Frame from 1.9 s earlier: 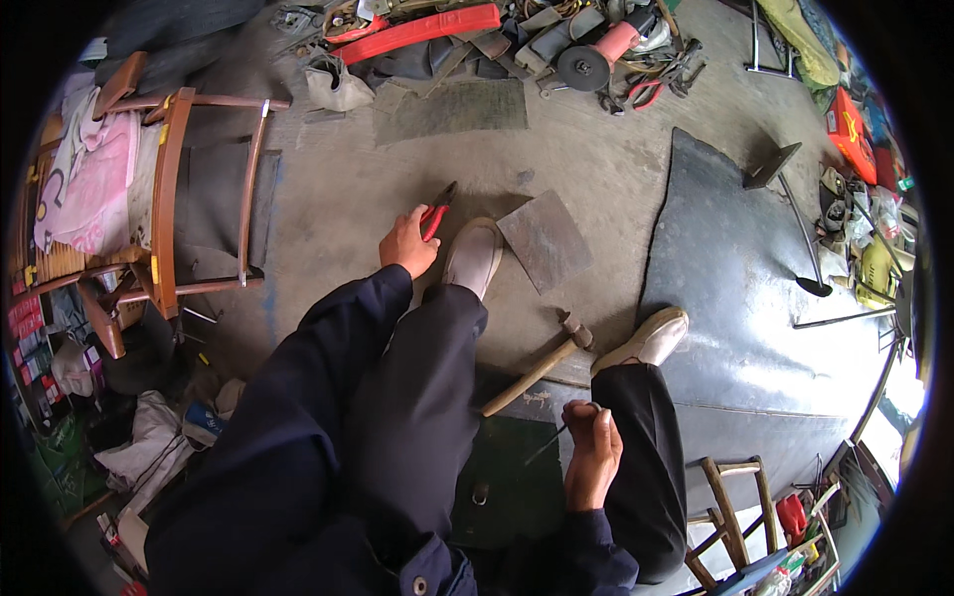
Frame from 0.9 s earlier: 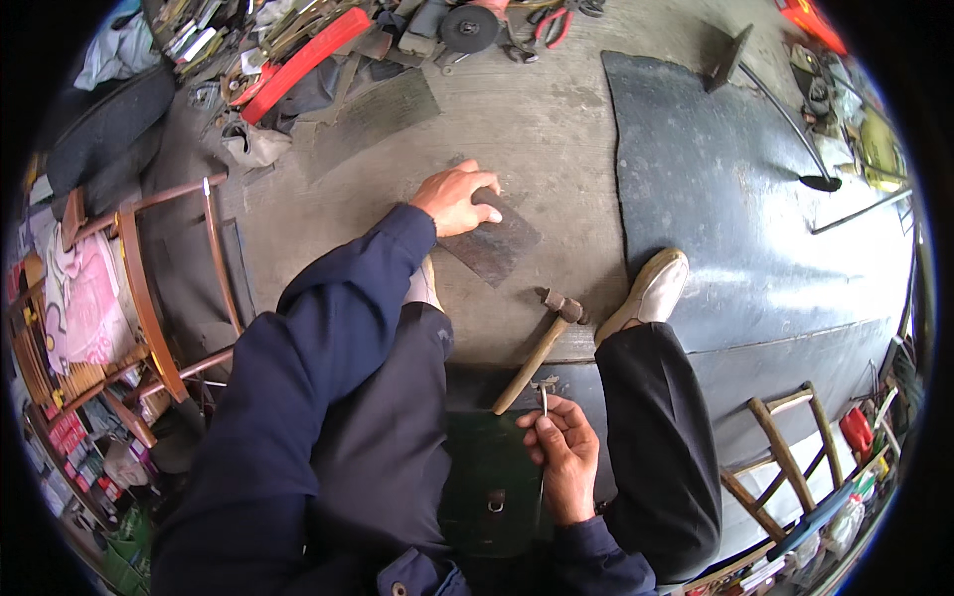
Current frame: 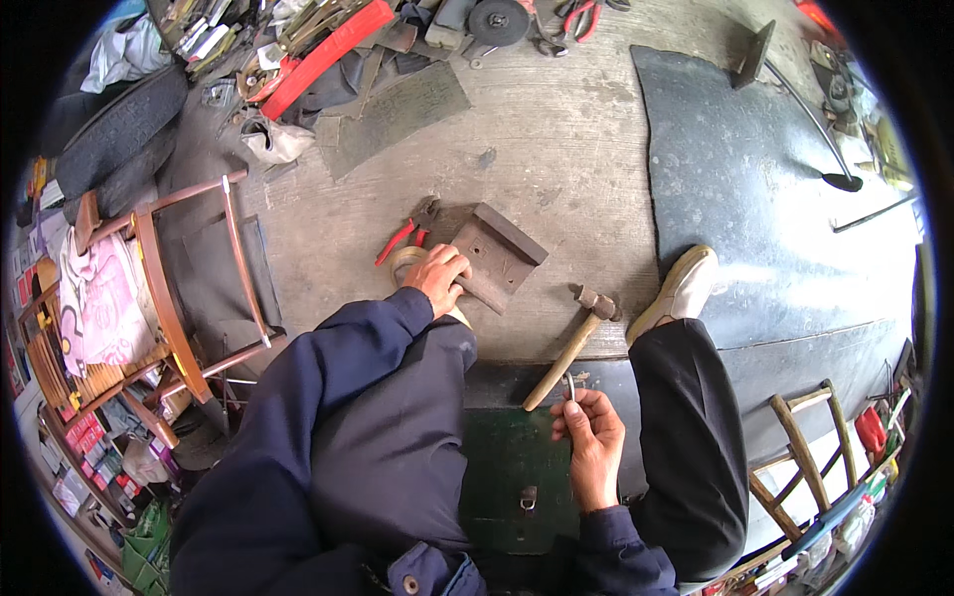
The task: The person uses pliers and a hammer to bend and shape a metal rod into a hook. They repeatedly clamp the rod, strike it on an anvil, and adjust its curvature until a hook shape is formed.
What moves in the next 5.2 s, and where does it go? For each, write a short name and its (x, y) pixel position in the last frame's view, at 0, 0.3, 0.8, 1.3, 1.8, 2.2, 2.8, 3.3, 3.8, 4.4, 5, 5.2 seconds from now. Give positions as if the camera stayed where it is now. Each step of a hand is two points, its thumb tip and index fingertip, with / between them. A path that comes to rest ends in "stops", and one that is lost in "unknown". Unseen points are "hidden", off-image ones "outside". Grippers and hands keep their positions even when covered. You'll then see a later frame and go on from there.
steel rail anvil block: (496, 258) (494, 257) (501, 257) (501, 257) (501, 257) (502, 260) (512, 281) (500, 265) (509, 263) (524, 232) (513, 239) (513, 239)
hooked metal rod: (571, 396) (549, 373) (504, 264) (504, 264) (501, 267) (558, 307) (572, 308) (576, 291) (560, 280) (554, 249) (585, 143) (576, 130)
left hand: (458, 285)/(462, 274) (459, 287)/(459, 261) (455, 268)/(456, 255) (460, 261)/(464, 240) (462, 253)/(463, 233) (462, 249)/(464, 228) (515, 260)/(536, 244) (494, 234)/(506, 208) (434, 295)/(435, 270) (443, 295)/(445, 278) stops
right hand: (572, 403)/(566, 400) (550, 379)/(545, 376) (512, 270)/(508, 268) (508, 272)/(507, 271) (506, 276)/(510, 270) (554, 294)/(550, 290) (573, 294)/(568, 297) (555, 292)/(555, 290) (531, 279)/(537, 283) (542, 263)/(548, 247) (589, 105)/(575, 107) (579, 94)/(560, 89)

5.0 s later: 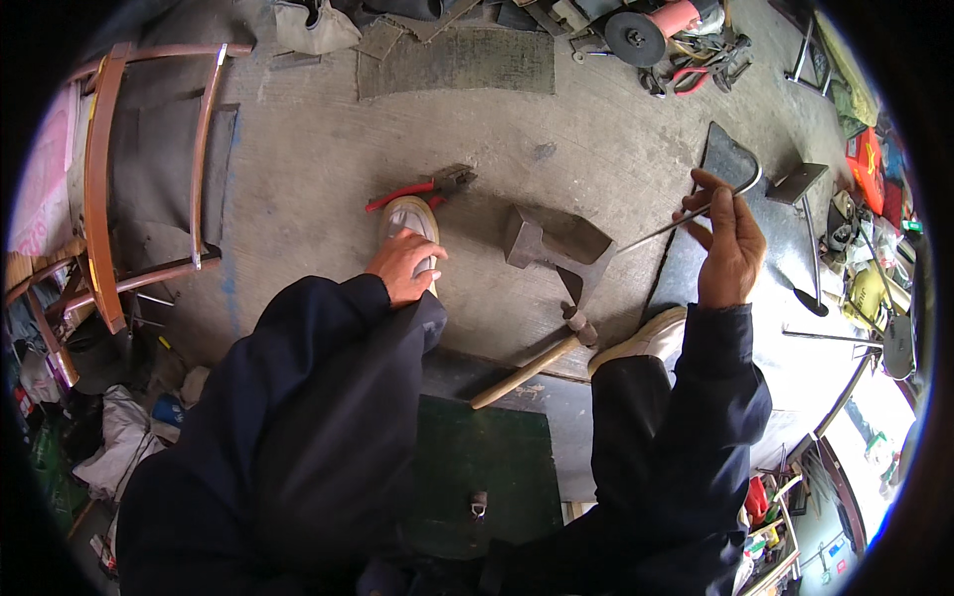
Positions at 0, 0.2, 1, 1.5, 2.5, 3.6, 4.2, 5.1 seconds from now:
hooked metal rod: (695, 212) (685, 193) (576, 243) (567, 248) (528, 296) (541, 297) (545, 294) (542, 282)
wooden-handled hammer: (540, 362) (540, 362) (540, 362) (540, 362) (531, 370) (600, 330) stops
left hand: (432, 273)/(442, 256) (432, 273)/(442, 256) (450, 260)/(455, 249) (559, 296)/(545, 301) (529, 322)/(516, 321) (540, 328)/(519, 324) (548, 313)/(541, 325) (532, 298)/(539, 307)
right hand: (723, 190)/(698, 175) (712, 170)/(688, 149) (584, 219)/(574, 223) (573, 244)/(570, 235) (533, 354)/(530, 356) (575, 337)/(584, 335) (570, 334)/(582, 334) (576, 309)/(580, 318)

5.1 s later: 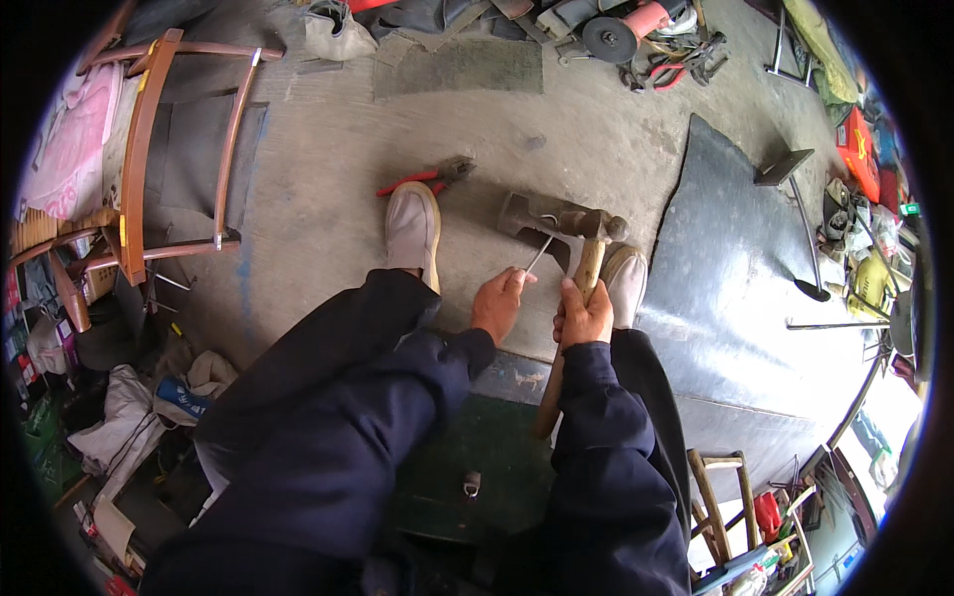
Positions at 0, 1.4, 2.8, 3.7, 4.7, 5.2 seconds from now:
wooden-handled hammer: (583, 291) (548, 280) (549, 272) (560, 257) (554, 261) (548, 264)
left hand: (526, 275)/(533, 286) (545, 282)/(546, 290) (544, 280)/(548, 291) (542, 282)/(542, 290) (540, 284)/(540, 293) (535, 278)/(540, 284)
right hand: (565, 278)/(570, 289) (572, 295)/(582, 296) (569, 289)/(584, 291) (582, 276)/(599, 276) (573, 279)/(585, 284) (568, 285)/(588, 287)

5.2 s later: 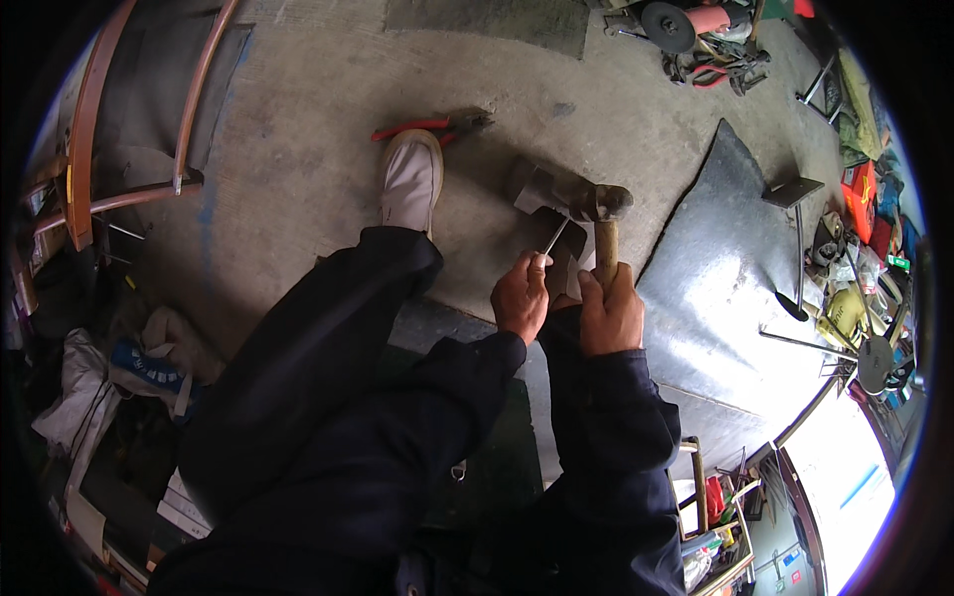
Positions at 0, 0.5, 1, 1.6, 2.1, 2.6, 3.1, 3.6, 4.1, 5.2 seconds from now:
wooden-handled hammer: (605, 268) (625, 274) (620, 275) (650, 281) (615, 287) (674, 276) (658, 285) (613, 281) (676, 269) (620, 275)
right hand: (588, 274)/(605, 278) (604, 273)/(613, 278) (604, 269)/(608, 279) (629, 281)/(632, 285) (593, 284)/(600, 288) (648, 276)/(649, 270) (635, 287)/(644, 283) (595, 283)/(606, 285) (643, 271)/(651, 261) (598, 277)/(617, 276)

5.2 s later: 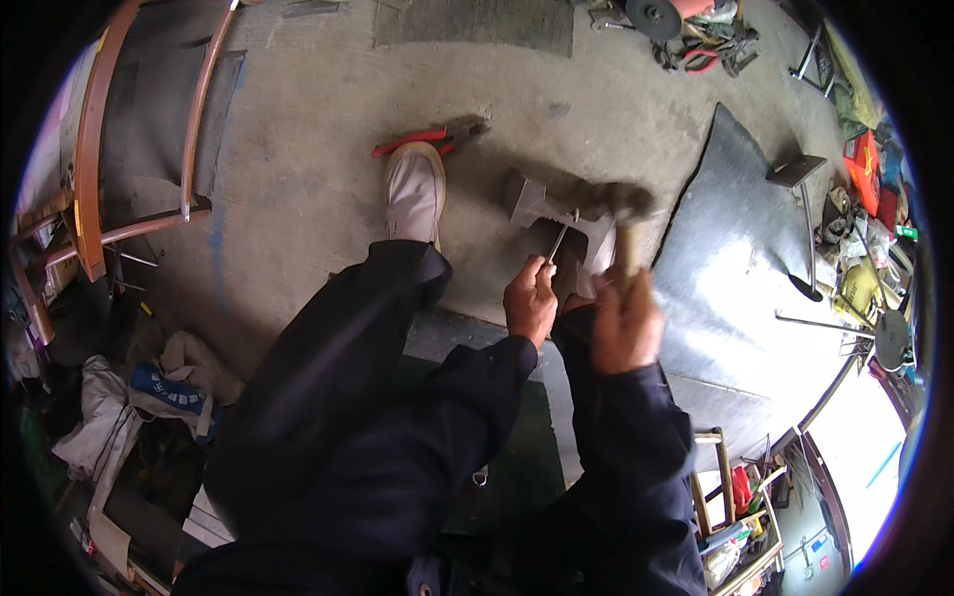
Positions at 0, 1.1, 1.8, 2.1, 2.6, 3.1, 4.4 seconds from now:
wooden-handled hammer: (626, 271) (622, 285) (612, 281) (611, 277) (759, 263) (648, 284) (652, 280)
right hand: (604, 275)/(623, 273) (601, 286)/(614, 285) (592, 284)/(606, 287) (587, 282)/(604, 284) (726, 277)/(715, 259) (625, 281)/(630, 284) (628, 280)/(635, 281)

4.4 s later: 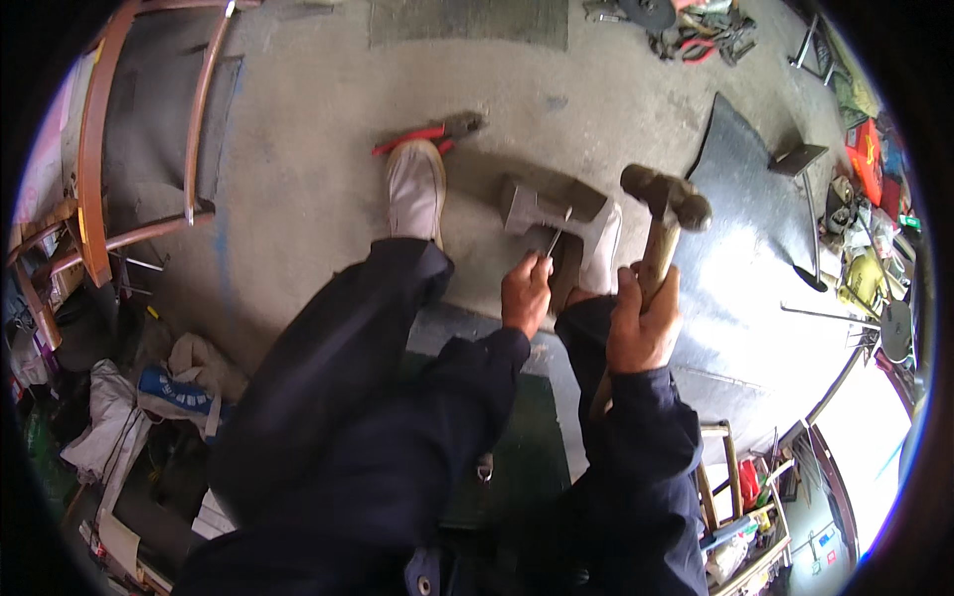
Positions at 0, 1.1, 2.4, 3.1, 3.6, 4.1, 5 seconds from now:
wooden-handled hammer: (653, 271) (599, 278) (615, 285) (618, 274) (619, 286) (601, 284) (631, 279)
right hand: (629, 272)/(636, 273) (580, 286)/(598, 283) (592, 293)/(602, 291) (596, 270)/(609, 267) (596, 288)/(610, 284) (582, 291)/(596, 291) (603, 281)/(612, 280)

